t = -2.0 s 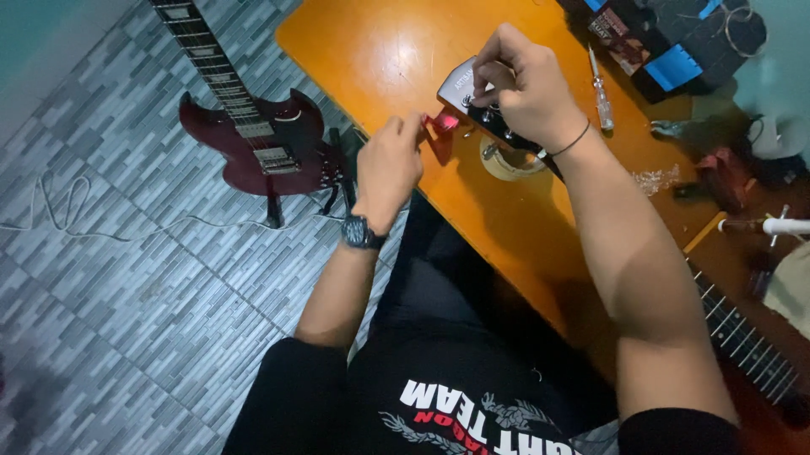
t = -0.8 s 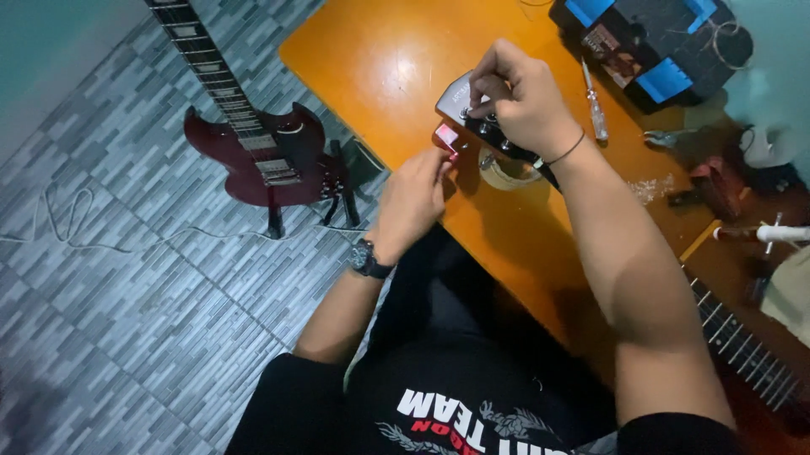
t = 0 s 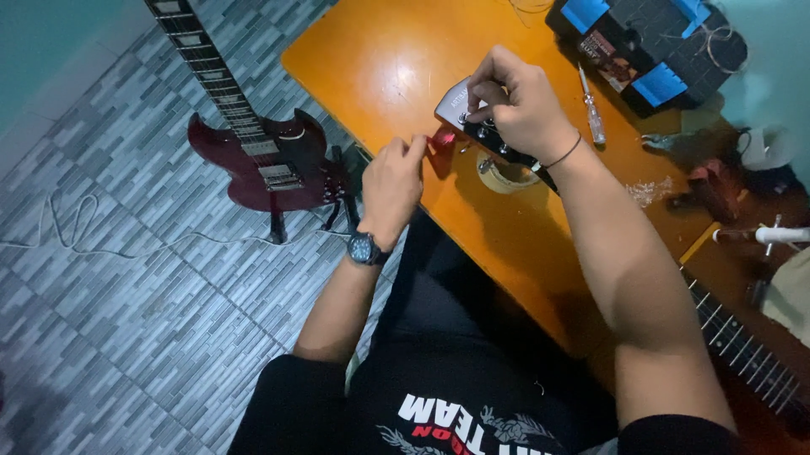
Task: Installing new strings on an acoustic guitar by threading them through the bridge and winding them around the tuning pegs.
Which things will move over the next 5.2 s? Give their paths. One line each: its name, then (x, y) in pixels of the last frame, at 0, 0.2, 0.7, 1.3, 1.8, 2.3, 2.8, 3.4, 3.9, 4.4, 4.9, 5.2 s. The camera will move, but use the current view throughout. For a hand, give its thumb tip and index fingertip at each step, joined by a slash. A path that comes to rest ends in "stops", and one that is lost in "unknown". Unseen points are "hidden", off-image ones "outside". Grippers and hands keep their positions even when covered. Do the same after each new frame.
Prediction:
red string winder: (439, 139) (442, 140) (445, 141) (449, 123) (450, 125) (477, 124) (503, 141) (496, 146) (488, 155) (496, 160) (511, 162) (505, 165)
acoustic guitar: (719, 329) (719, 329) (719, 329) (719, 329) (719, 329) (719, 329) (719, 329) (719, 329) (719, 329) outside outside outside
left hand: (412, 155)/(420, 145) (423, 174)/(432, 158) (432, 157)/(443, 152) (437, 127)/(432, 123) (423, 129)/(424, 123) (427, 129)/(429, 128) (428, 126)/(433, 124) (424, 139)/(424, 134) (416, 166)/(423, 150) (443, 156)/(439, 146) (459, 158)/(452, 162) (441, 150)/(427, 145)
right hand: (481, 89)/(478, 92) (478, 88)/(478, 91) (481, 89)/(478, 90) (487, 92)/(482, 93) (494, 85)/(481, 86) (579, 169)/(580, 140) (627, 225)/(624, 209) (628, 237)/(625, 212) (634, 229)/(620, 205) (607, 250)/(621, 198) (616, 246)/(632, 195) (607, 237)/(623, 185)

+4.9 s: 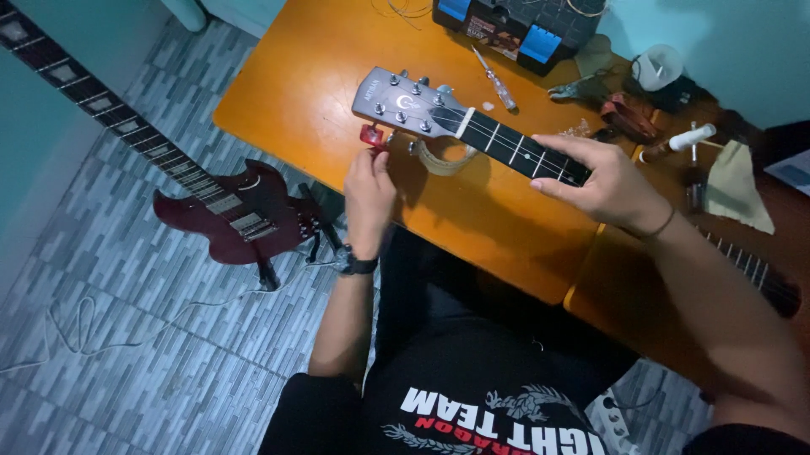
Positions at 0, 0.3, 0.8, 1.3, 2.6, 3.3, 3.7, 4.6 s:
red string winder: (372, 136) (358, 134) (353, 132) (356, 138) (314, 307) stops
acoustic guitar: (709, 243) (699, 238) (694, 237) (679, 239) (678, 229) (681, 229) (626, 223) (685, 249)
left hand: (384, 156)/(382, 161) (364, 153)/(352, 153) (349, 135)/(333, 131) (334, 124)/(333, 125) (433, 174)/(415, 163) (442, 165)/(435, 156) (436, 165)/(432, 154) (507, 189)/(505, 147)
right hand: (535, 189)/(533, 141) (524, 183)/(521, 135) (522, 186)/(519, 140) (513, 185)/(510, 143) (520, 177)/(519, 130) (525, 179)/(525, 136) (538, 170)/(530, 145) (593, 208)/(582, 185)

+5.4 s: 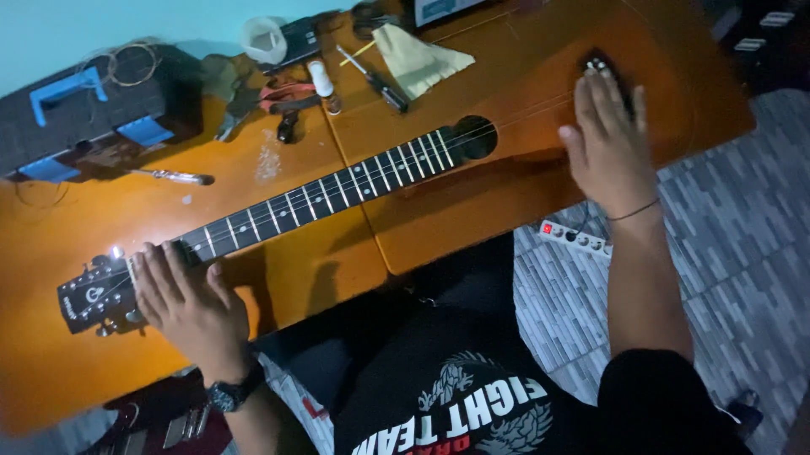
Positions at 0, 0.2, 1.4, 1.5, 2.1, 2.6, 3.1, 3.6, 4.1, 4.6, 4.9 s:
left hand: (214, 268)/(162, 244) (227, 260)/(166, 241) (290, 239)/(245, 208) (264, 245)/(213, 220) (221, 258)/(160, 241) (291, 239)/(238, 211) (445, 202)/(409, 148) (564, 166)/(537, 101) (630, 141)/(611, 73) (626, 139)/(609, 75) (595, 149)/(581, 87)
right hand: (565, 127)/(578, 80) (576, 123)/(592, 81) (393, 195)/(386, 158) (414, 183)/(411, 145) (511, 135)/(518, 98) (456, 165)/(466, 118) (510, 141)/(526, 98) (596, 107)/(620, 68) (611, 108)/(618, 75) (614, 112)/(618, 78) (613, 104)/(616, 79)

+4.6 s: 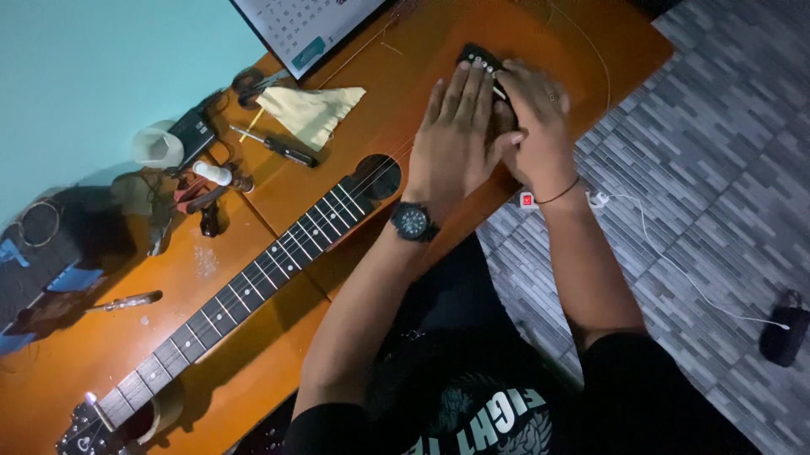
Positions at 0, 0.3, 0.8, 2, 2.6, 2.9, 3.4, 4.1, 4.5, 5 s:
left hand: (522, 135)/(488, 74) (498, 154)/(464, 96) (505, 141)/(475, 89) (284, 328)/(211, 331) (308, 300)/(251, 288) (364, 266)/(307, 236) (400, 240)/(353, 197) (437, 209)/(391, 160) stops
right hand: (506, 109)/(495, 77) (500, 103)/(492, 79) (504, 106)/(491, 82) (477, 137)/(466, 105) (475, 138)/(469, 107) (429, 174)/(422, 132) (436, 177)/(431, 142) (469, 99)/(473, 54) (499, 108)/(493, 69) (495, 58)/(508, 39)

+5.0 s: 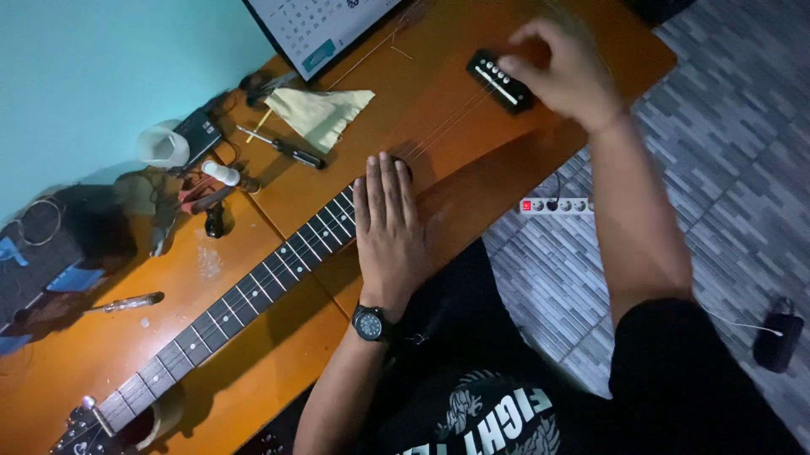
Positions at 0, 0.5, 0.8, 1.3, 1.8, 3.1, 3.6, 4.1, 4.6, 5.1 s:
coiled guitar string: (39, 221) (39, 221) (39, 221) (39, 221) hidden outside (318, 339) (348, 331) (354, 336) (350, 309)
left hand: (446, 210)/(400, 162) (445, 211)/(401, 163) (431, 217)/(390, 171) (318, 304)/(258, 280) (232, 369)/(165, 368) (201, 400)/(147, 398) (277, 343)/(288, 336) (316, 323)/(322, 319) (337, 351)/(343, 340) (333, 325)/(339, 310)
right hand: (505, 64)/(516, 45) (491, 61)/(496, 16) (501, 69)/(493, 27) (341, 248)/(330, 198) (245, 354)/(220, 304) outside (345, 299)/(338, 294) (373, 303)/(369, 292) (355, 309)/(346, 294) (374, 298)/(370, 290)

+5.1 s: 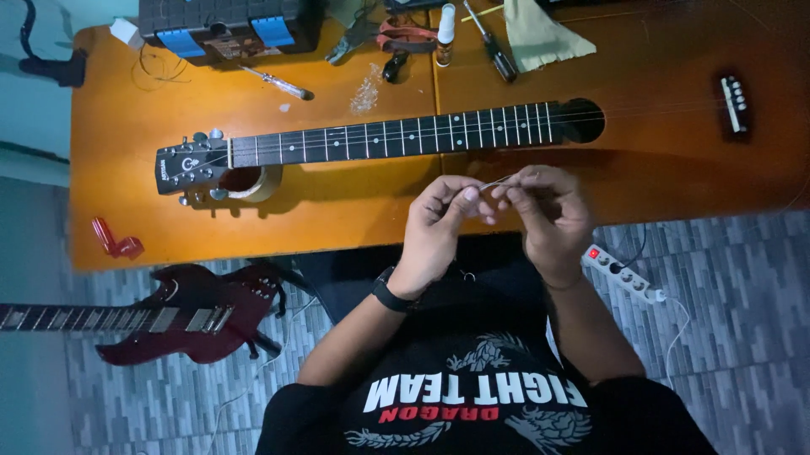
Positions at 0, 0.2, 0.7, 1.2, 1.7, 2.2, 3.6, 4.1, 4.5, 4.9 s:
coiled guitar string: (496, 185) (501, 184) (504, 202) (493, 203) (489, 194) (487, 194) (504, 175) (485, 182) (467, 192) (453, 190)
left hand: (470, 189)/(480, 182) (470, 191)/(484, 186) (488, 200)/(495, 203) (470, 206)/(474, 208) (465, 196)/(463, 180) (460, 199)/(463, 184) (411, 186)/(407, 171) (458, 213)/(453, 201) (439, 201)/(444, 195) (415, 179)/(428, 168)
right hand: (516, 192)/(525, 180) (518, 185)/(525, 170) (527, 170)/(521, 175) (475, 209)/(515, 226) (492, 190)/(513, 203) (502, 183)/(493, 177) (513, 194)/(523, 164) (489, 202)/(499, 173) (489, 207)/(484, 185) (485, 196)/(491, 187)

